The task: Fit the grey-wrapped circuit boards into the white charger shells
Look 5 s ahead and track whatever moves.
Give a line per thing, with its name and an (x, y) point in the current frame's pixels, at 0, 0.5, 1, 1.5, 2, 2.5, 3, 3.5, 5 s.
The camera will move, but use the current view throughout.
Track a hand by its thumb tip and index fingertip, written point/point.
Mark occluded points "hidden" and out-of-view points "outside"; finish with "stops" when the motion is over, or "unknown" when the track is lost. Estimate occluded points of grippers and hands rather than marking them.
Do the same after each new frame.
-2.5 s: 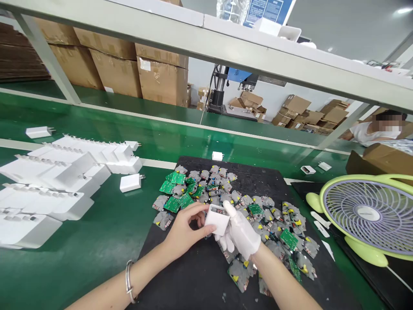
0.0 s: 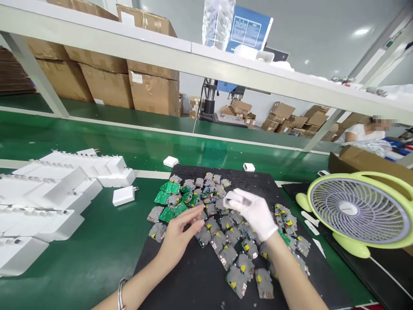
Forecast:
white charger shell: (233, 201) (247, 190) (258, 183) stops
white charger shell: (124, 196) (124, 196) (150, 194) (180, 192) (195, 211) (202, 219) (202, 224) stops
grey-wrapped circuit board: hidden hidden hidden (228, 186) (227, 198) (217, 225) (218, 228) (217, 230) (211, 225)
left hand: (202, 220)/(204, 209) (140, 195)/(143, 184) (135, 200)/(133, 193) (181, 200)/(177, 183) (187, 226)/(193, 197) (203, 235)/(204, 209) (198, 229)/(207, 211) (198, 230)/(210, 211) (201, 235)/(209, 212)

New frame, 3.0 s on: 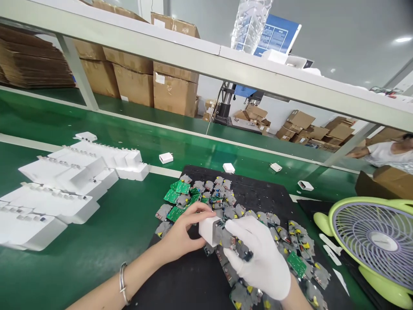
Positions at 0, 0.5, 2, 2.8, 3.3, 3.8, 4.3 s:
white charger shell: (210, 231) (210, 233) (210, 232) (210, 236) (211, 247) (210, 253) (217, 246)
grey-wrapped circuit board: (228, 239) (228, 242) (221, 234) (209, 245) (209, 246) (216, 245) (222, 244)
left hand: (206, 236)/(218, 218) (206, 237)/(221, 219) (209, 243)/(219, 220) (213, 243)/(220, 216) (212, 266)/(220, 217) (218, 289)/(221, 226) (222, 274)/(218, 220)
right hand: (231, 246)/(225, 225) (230, 246)/(222, 225) (224, 248)/(223, 215) (209, 245)/(208, 231) (208, 241)/(202, 235) (197, 276)/(210, 226) (221, 230)/(204, 249)

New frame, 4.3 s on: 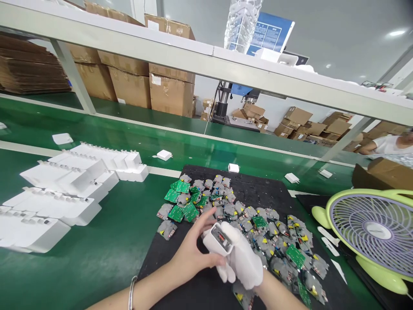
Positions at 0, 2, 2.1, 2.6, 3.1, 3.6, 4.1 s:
white charger shell: (218, 241) (270, 173) stops
white charger shell: hidden hidden hidden hidden hidden (202, 192) (208, 228)
white charger shell: hidden hidden hidden hidden hidden (189, 190) (196, 224)
left hand: (223, 266)/(218, 216) (143, 180)/(139, 168) (141, 180)/(136, 168) (138, 160)/(127, 151) unknown

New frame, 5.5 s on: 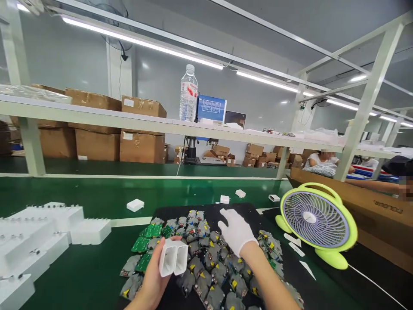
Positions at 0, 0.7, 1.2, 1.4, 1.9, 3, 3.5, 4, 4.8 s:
white charger shell: (181, 257) (181, 258) (181, 258) (180, 258) (181, 258) (185, 255) (192, 264) (198, 251) (189, 254)
white charger shell: (168, 259) (170, 260) (169, 260) (170, 261) (171, 261) (176, 259) (178, 261) (173, 262) (176, 276)
grey-wrapped circuit board: hidden (209, 256) (195, 260) (192, 263) (193, 262) (193, 261) (190, 267) (201, 251) (188, 253)
left hand: (168, 236)/(178, 237) (166, 238)/(178, 237) (165, 238)/(178, 239) (165, 239)/(178, 240) (164, 241)/(176, 240) (169, 239)/(180, 241) (172, 239)/(187, 243) (182, 247)/(181, 237) (194, 266)/(192, 237)
right hand: (218, 223)/(221, 217) (213, 267)/(208, 244) (200, 264)/(189, 252) (195, 268)/(187, 257) (194, 266)/(189, 255) (191, 264)/(187, 251) (185, 259)/(175, 260) (198, 239)/(192, 246) (192, 252)/(190, 241)

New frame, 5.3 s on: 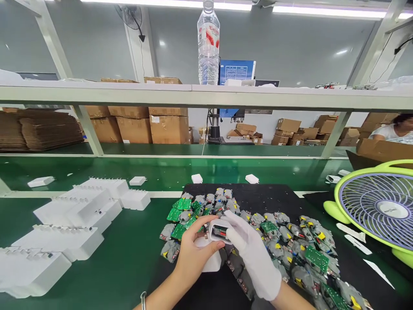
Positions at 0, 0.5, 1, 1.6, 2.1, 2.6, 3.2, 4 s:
white charger shell: (221, 231) (223, 235) (223, 236) (221, 232) (221, 231) (222, 232) (230, 234) (233, 233)
grey-wrapped circuit board: (220, 232) (226, 239) (223, 234) (218, 228) (218, 226) (219, 227) (219, 233) (225, 235)
left hand: (223, 239)/(219, 219) (224, 242)/(222, 221) (225, 239)/(224, 224) (220, 230)/(218, 220) (220, 231)/(218, 217) (220, 232)/(219, 219) (217, 237)/(219, 219) (220, 233)/(220, 222)
right hand: (225, 228)/(224, 212) (233, 247)/(219, 239) (227, 245)/(227, 248) (241, 233)/(237, 242) (244, 233)/(240, 243) (236, 237)/(236, 248) (226, 236)/(215, 226) (223, 237)/(219, 224)

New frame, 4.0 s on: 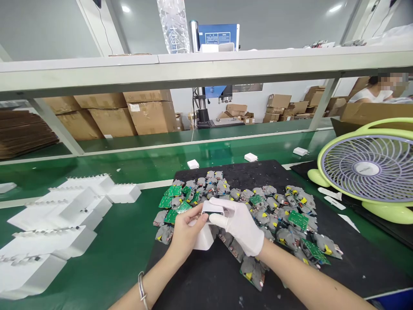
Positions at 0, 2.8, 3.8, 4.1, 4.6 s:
white charger shell: (213, 212) (251, 142) stops
white charger shell: (203, 237) (195, 212) (197, 206) (202, 208) (207, 215)
grey-wrapped circuit board: hidden hidden (243, 174) (227, 182) (215, 217)
left hand: (207, 213)/(209, 203) (195, 202)/(197, 198) (204, 210)/(194, 200) (206, 216)/(203, 198) (206, 221)/(209, 199)
right hand: (209, 217)/(206, 205) (255, 179)/(255, 178) (240, 169)/(241, 168) (233, 188)/(228, 175) (228, 221)/(214, 214)

